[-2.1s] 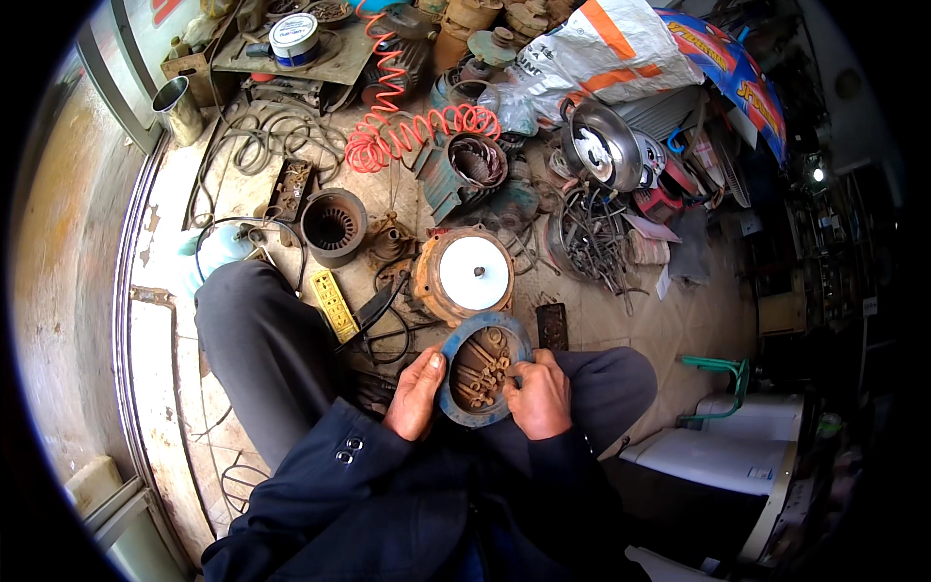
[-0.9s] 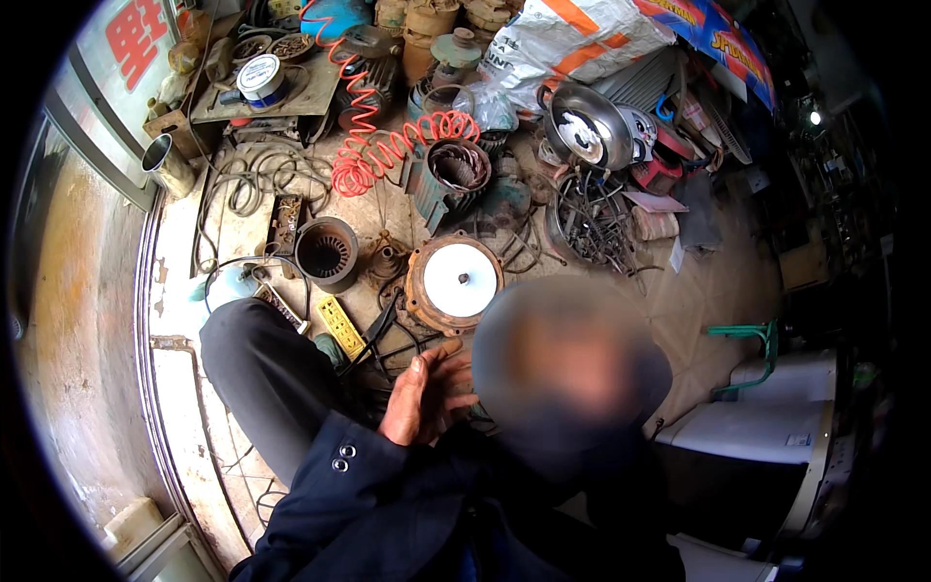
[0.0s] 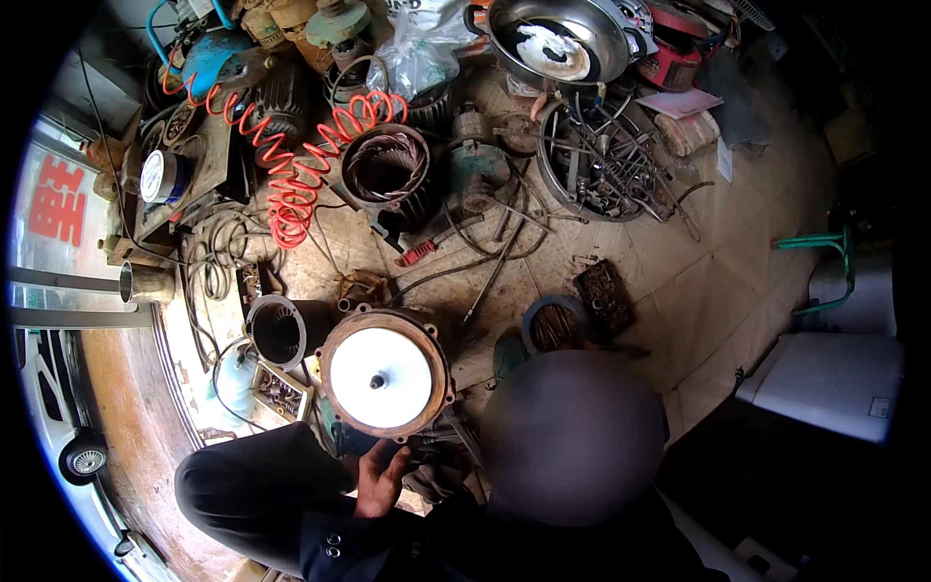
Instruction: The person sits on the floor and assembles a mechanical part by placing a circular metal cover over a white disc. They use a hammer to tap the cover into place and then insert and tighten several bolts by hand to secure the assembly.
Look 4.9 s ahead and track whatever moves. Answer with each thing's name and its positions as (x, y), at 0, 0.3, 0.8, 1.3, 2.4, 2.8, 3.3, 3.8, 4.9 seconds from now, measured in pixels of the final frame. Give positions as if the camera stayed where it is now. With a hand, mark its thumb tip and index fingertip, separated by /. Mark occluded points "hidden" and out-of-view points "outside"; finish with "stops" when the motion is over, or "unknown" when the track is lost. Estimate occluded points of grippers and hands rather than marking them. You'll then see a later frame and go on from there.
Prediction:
rusty pump housing with white disc: (383, 375) (383, 375) (383, 375) (391, 364) (365, 382) (365, 382) (365, 382) (365, 382) (390, 367)
left hand: (407, 449)/(412, 440) (421, 445)/(426, 434) (391, 467)/(383, 442) (403, 417)/(339, 338) (349, 468)/(328, 457) (205, 471)/(206, 464) (148, 473)/(139, 434) (183, 437)/(186, 415) (420, 416)/(350, 327)
right hand: (562, 346)/(568, 345) (597, 331)/(604, 333) (750, 205)/(751, 193) (421, 393)/(413, 382) (339, 452)/(342, 453) (380, 478)/(388, 475) (490, 439)/(492, 436) (457, 459)/(463, 457) (397, 371)/(415, 367)

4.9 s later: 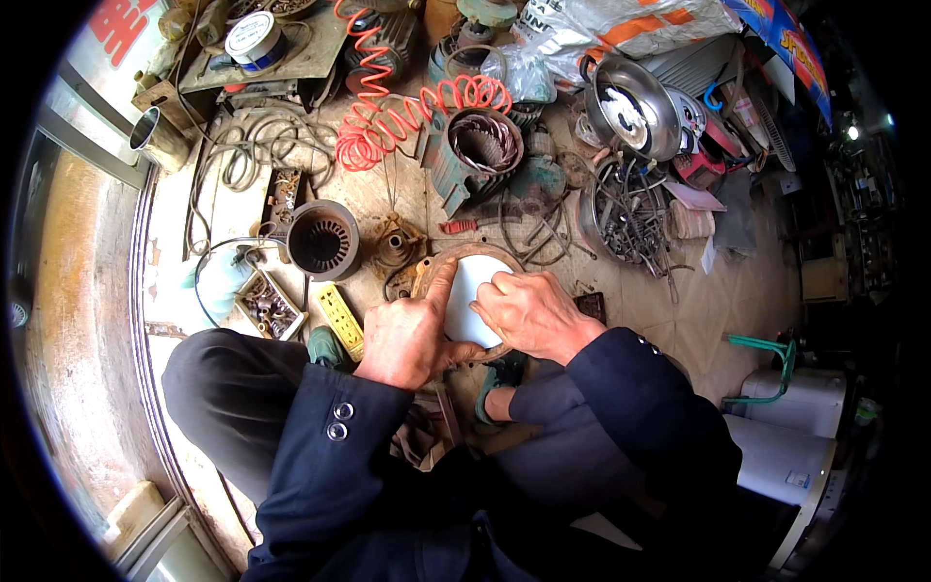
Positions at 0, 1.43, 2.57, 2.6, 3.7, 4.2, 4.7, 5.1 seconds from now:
left hand: (477, 355)/(442, 256) (484, 320)/(442, 287) (467, 316)/(445, 309) (465, 320)/(447, 312) (457, 391)/(458, 375) (455, 352)/(457, 257) (453, 351)/(459, 254) (458, 361)/(453, 264)
right hand: (476, 308)/(499, 307) (469, 347)/(502, 258) (484, 347)/(507, 260) (491, 348)/(514, 261) (500, 310)/(490, 295) (506, 314)/(507, 310) (496, 308)/(498, 304) (499, 321)/(504, 315)

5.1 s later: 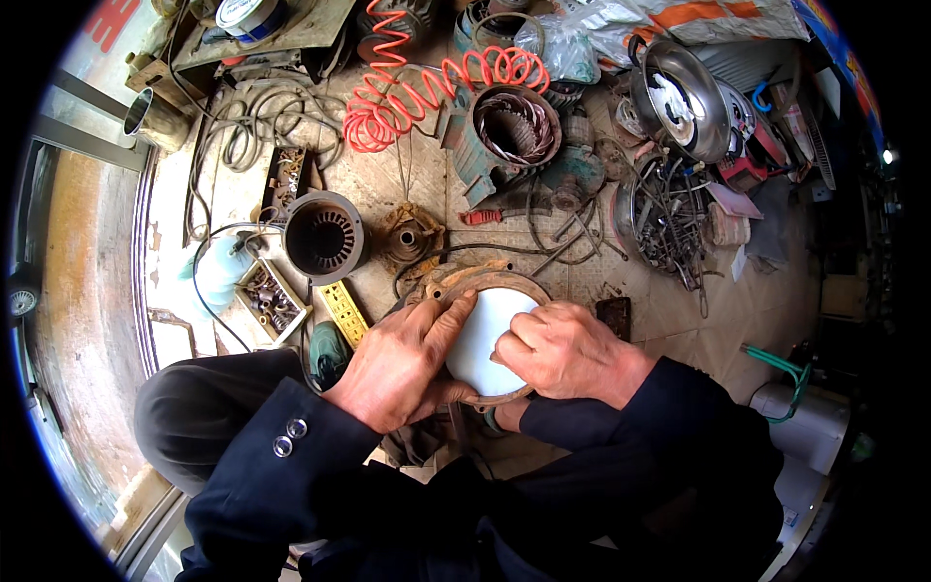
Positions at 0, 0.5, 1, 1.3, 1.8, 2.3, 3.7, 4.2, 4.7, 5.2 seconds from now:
left hand: (468, 399)/(470, 291) (477, 399)/(463, 295) (446, 373)/(489, 274) (441, 372)/(489, 273) (441, 373)/(480, 274) (452, 438)/(465, 433) (480, 459)/(494, 431) (484, 464)/(494, 437) (485, 470)/(493, 444) (477, 474)/(493, 444)
right hand: (519, 357)/(525, 354) (504, 358)/(523, 354) (546, 353)/(564, 331) (543, 360)/(562, 335) (542, 360)/(558, 331) (503, 438)/(524, 420) (530, 368)/(521, 354) (526, 362)/(520, 350) (517, 358)/(519, 350) (514, 354)/(512, 352)

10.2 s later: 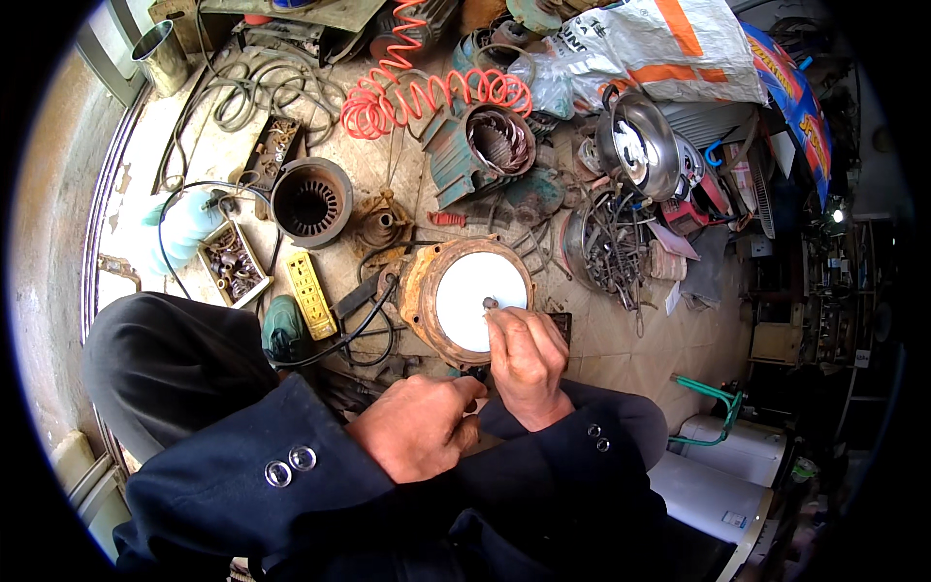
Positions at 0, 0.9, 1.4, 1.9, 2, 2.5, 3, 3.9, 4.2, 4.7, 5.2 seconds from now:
small thin metal pin: (489, 311) (488, 347) (610, 290) (647, 305) (650, 305) (645, 294) (642, 297) (600, 285) (598, 291) (580, 303) (534, 317)
left hand: (471, 422)/(476, 402) (477, 348)/(481, 347) (459, 320)/(457, 316) (440, 308)/(443, 304) (444, 311)/(446, 303) (453, 311)/(449, 284) (469, 304)/(462, 279) (455, 305)/(462, 301) (460, 309)/(462, 301) (458, 310)/(465, 302) (462, 311)/(471, 302)
right hand: (495, 319)/(496, 314) (492, 356)/(500, 348) (622, 300)/(628, 292) (657, 310)/(663, 308) (659, 313)/(665, 311) (650, 308)/(659, 308) (649, 312)/(654, 311) (610, 304)/(607, 297) (611, 304)/(607, 299) (593, 311)/(592, 307) (546, 321)/(546, 310)

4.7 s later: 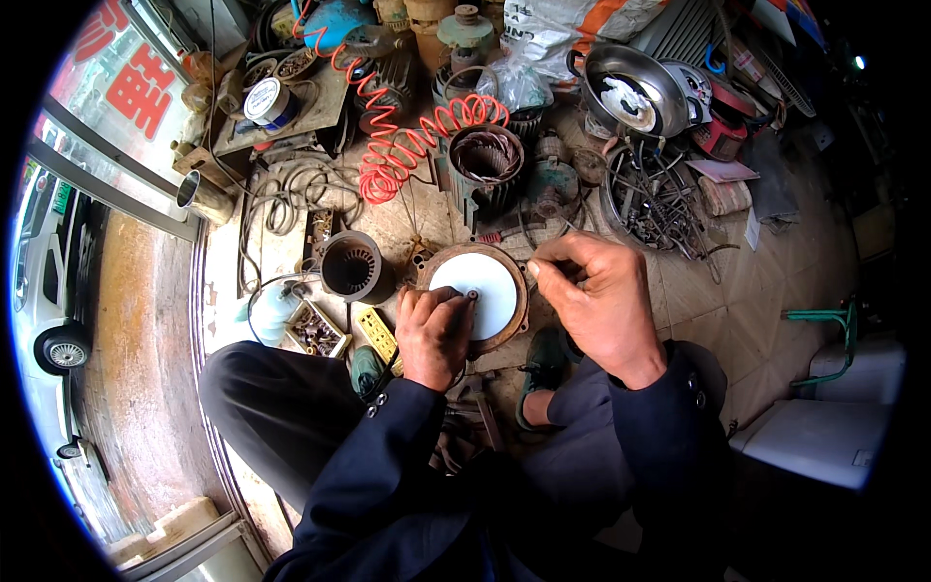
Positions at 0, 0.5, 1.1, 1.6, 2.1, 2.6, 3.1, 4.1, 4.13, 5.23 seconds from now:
small thin metal pin: (521, 263) (504, 292) (483, 305) (486, 300) (490, 300) (494, 301) hidden hidden hidden hidden
left hand: (466, 310)/(463, 301) (469, 310)/(469, 299) (451, 307)/(451, 293) (446, 306)/(444, 288) (446, 305)/(448, 289) (451, 307)/(452, 292) (444, 306)/(449, 292) (214, 267)/(209, 243) (208, 263)/(202, 241) (201, 286)/(195, 268)
right hand: (538, 267)/(539, 263) (515, 293)/(515, 282) (485, 314)/(496, 306) (490, 307)/(492, 303) (496, 308)/(497, 301) (493, 312)/(495, 312) (530, 295)/(529, 294) (499, 379)/(498, 377) (500, 377)/(500, 376) (471, 435)/(471, 435)

